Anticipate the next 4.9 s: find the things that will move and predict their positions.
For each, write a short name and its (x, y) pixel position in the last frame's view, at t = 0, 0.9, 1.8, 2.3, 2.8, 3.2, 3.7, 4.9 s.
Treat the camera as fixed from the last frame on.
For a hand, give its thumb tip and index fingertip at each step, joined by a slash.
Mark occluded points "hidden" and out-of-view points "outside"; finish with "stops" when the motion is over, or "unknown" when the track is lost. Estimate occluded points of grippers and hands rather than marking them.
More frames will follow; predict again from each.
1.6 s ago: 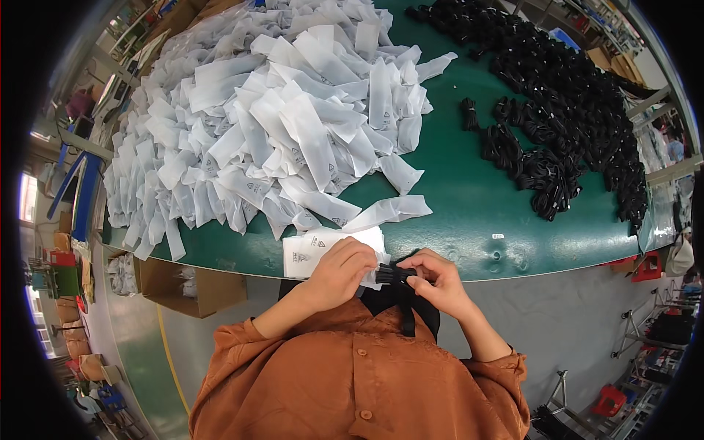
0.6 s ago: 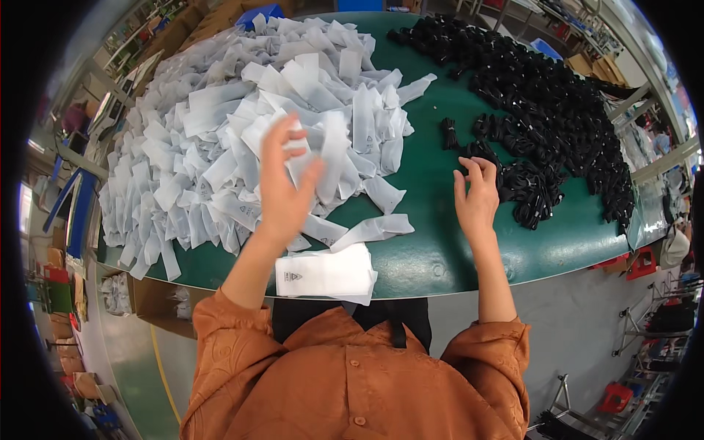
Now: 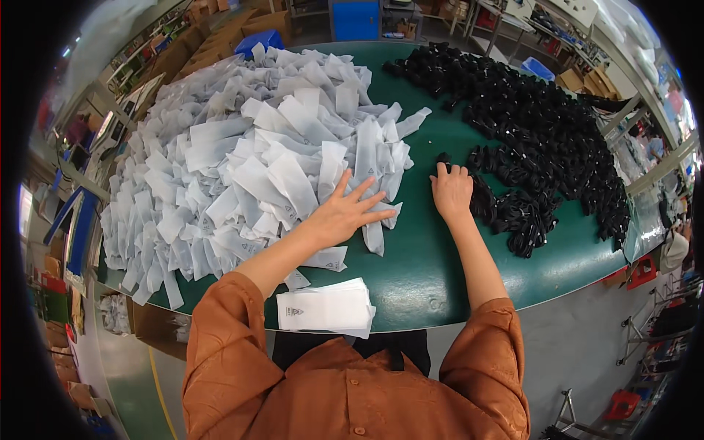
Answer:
coiled black cable: (443, 163) (388, 299) (374, 316) (381, 330) (332, 254) hidden hidden hidden
coiled black cable: hidden (457, 198) (457, 198) (457, 198) (457, 198) (455, 204) (387, 305) (376, 326)
translucent white bag: hidden (328, 309) (331, 311) (340, 316) (329, 255) (325, 211) stops
translucent white bag: hidden hidden hidden hidden hidden (327, 308) (332, 312) (342, 313)
left hand: (357, 213)/(393, 211) (360, 308)/(355, 303) (349, 306)/(347, 304) (357, 316)/(354, 313) (305, 233)/(313, 229) (354, 308)/(355, 294) (356, 310)/(353, 307) (361, 314)/(356, 312)
right hand: (435, 178)/(442, 167) (393, 306)/(398, 286) (387, 322)/(384, 307) (378, 332)/(377, 318) (414, 261)/(417, 250) (452, 210)/(465, 198) (404, 308)/(395, 297) (381, 334)/(373, 317)

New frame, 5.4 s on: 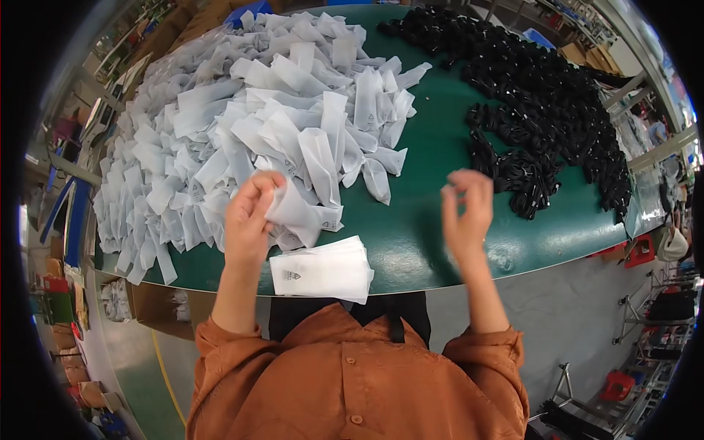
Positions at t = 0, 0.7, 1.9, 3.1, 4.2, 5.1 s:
coiled black cable: (481, 155) (422, 224) (385, 286) hidden hidden hidden
coiled black cable: hidden (475, 157) (475, 157) (479, 154) (389, 275) (382, 266)
translucent white bag: (294, 214) (245, 170) (245, 170) hidden hidden hidden
translucent white bag: hidden (321, 271) (336, 281) (227, 129) (267, 170) (267, 170)
translucent white bag: hidden hidden hidden hidden (331, 277) (352, 275)
left hand: (271, 195)/(276, 199) (358, 283)/(358, 272) (360, 283)/(360, 279) (228, 138)/(219, 121) (351, 267)/(349, 264) (366, 253)/(363, 251)
right hand: (448, 190)/(453, 177) (426, 234)/(435, 218) (385, 293)/(391, 279) (469, 162)/(476, 152) (385, 283)/(399, 270) (382, 281)/(398, 253)

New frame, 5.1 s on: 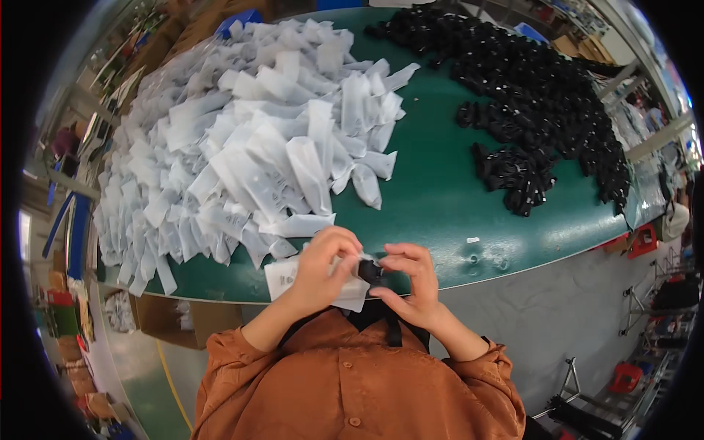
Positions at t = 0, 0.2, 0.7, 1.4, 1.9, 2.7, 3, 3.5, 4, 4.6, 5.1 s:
coiled black cable: (372, 272) (358, 211) hidden hidden hidden hidden hidden hidden hidden hidden hidden
coiled black cable: (482, 161) (482, 161) (461, 169) (393, 259) (377, 273) (376, 281) hidden hidden hidden hidden hidden
coiled black cable: hidden hidden hidden hidden hidden hidden hidden (506, 184) (468, 208) (454, 219) (468, 198)
translucent white bag: (344, 280) (357, 212) (278, 126) stops
translucent white bag: hidden hidden hidden (314, 277) (324, 281) (338, 284) (346, 278) (333, 154) (396, 225) (409, 146) (357, 107)
left hand: (357, 258)/(354, 257) (343, 195)/(343, 197) (308, 210)/(306, 189) (348, 283)/(344, 270) (338, 273)/(335, 271) (350, 271)/(345, 270) (354, 260)/(350, 256) (313, 210)/(314, 194) (342, 272)/(341, 264) (333, 266)/(330, 262) (347, 275)/(344, 263)
right hand: (374, 286)/(388, 258) (417, 228)/(421, 215) (466, 179)/(474, 169) (402, 267)/(402, 251) (387, 279)/(383, 261) (376, 284)/(381, 275) (368, 276)/(372, 257) (496, 187)/(503, 176) (464, 217)/(477, 201) (416, 137)/(422, 136) (446, 208)/(462, 198)

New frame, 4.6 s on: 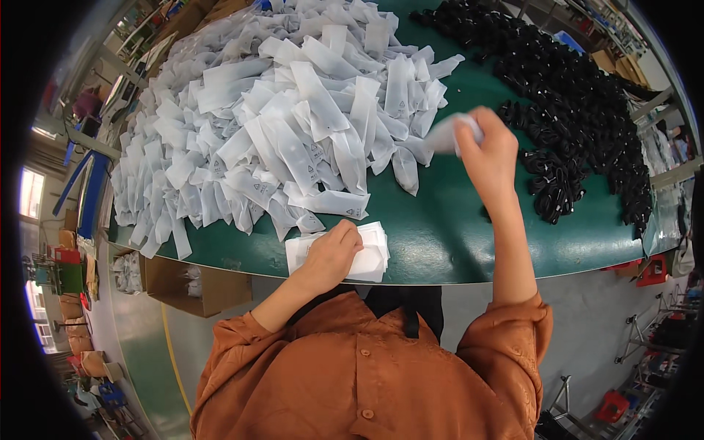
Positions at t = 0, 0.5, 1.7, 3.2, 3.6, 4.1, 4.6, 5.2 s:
coiled black cable: (487, 213) (500, 195) (393, 264) hidden hidden hidden hidden hidden
coiled black cable: hidden hidden hidden hidden (535, 192) (515, 207) (406, 251) (399, 270)
translucent white bag: (449, 134) (399, 90) stops
translucent white bag: (338, 253) (337, 254) (339, 258) (417, 212) (432, 195) (338, 87) (346, 94) (346, 94)
left hand: (357, 247)/(355, 243) (371, 258)/(370, 245) (363, 256)/(363, 252) (325, 112)/(333, 112) (423, 239)/(450, 218) (352, 159)/(356, 144) (368, 259)/(364, 254) (374, 267)/(371, 264)
right hand: (459, 126)/(464, 126) (477, 202)/(494, 194) (396, 272)/(392, 257) (485, 200)/(495, 190) (527, 196)/(539, 198) (514, 218)/(525, 205) (414, 266)/(412, 238) (400, 282)/(393, 258)

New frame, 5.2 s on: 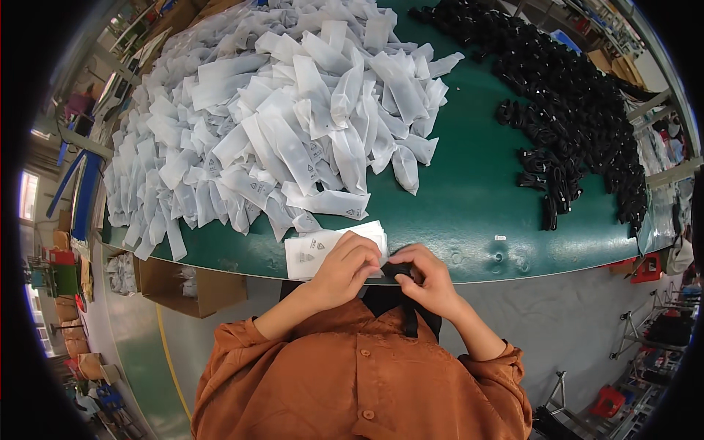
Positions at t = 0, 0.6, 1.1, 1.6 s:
coiled black cable: (532, 180) (532, 180) (526, 184) (430, 237)
translucent white bag: (343, 260) (384, 254) (319, 146) (319, 146)
left hand: (374, 267)/(372, 265) (375, 228)/(371, 228) (335, 226)/(336, 213) (370, 259)/(366, 256)
right hand: (400, 282)/(393, 258) (380, 260)/(384, 241) (523, 190)/(529, 173) (430, 244)/(437, 225)

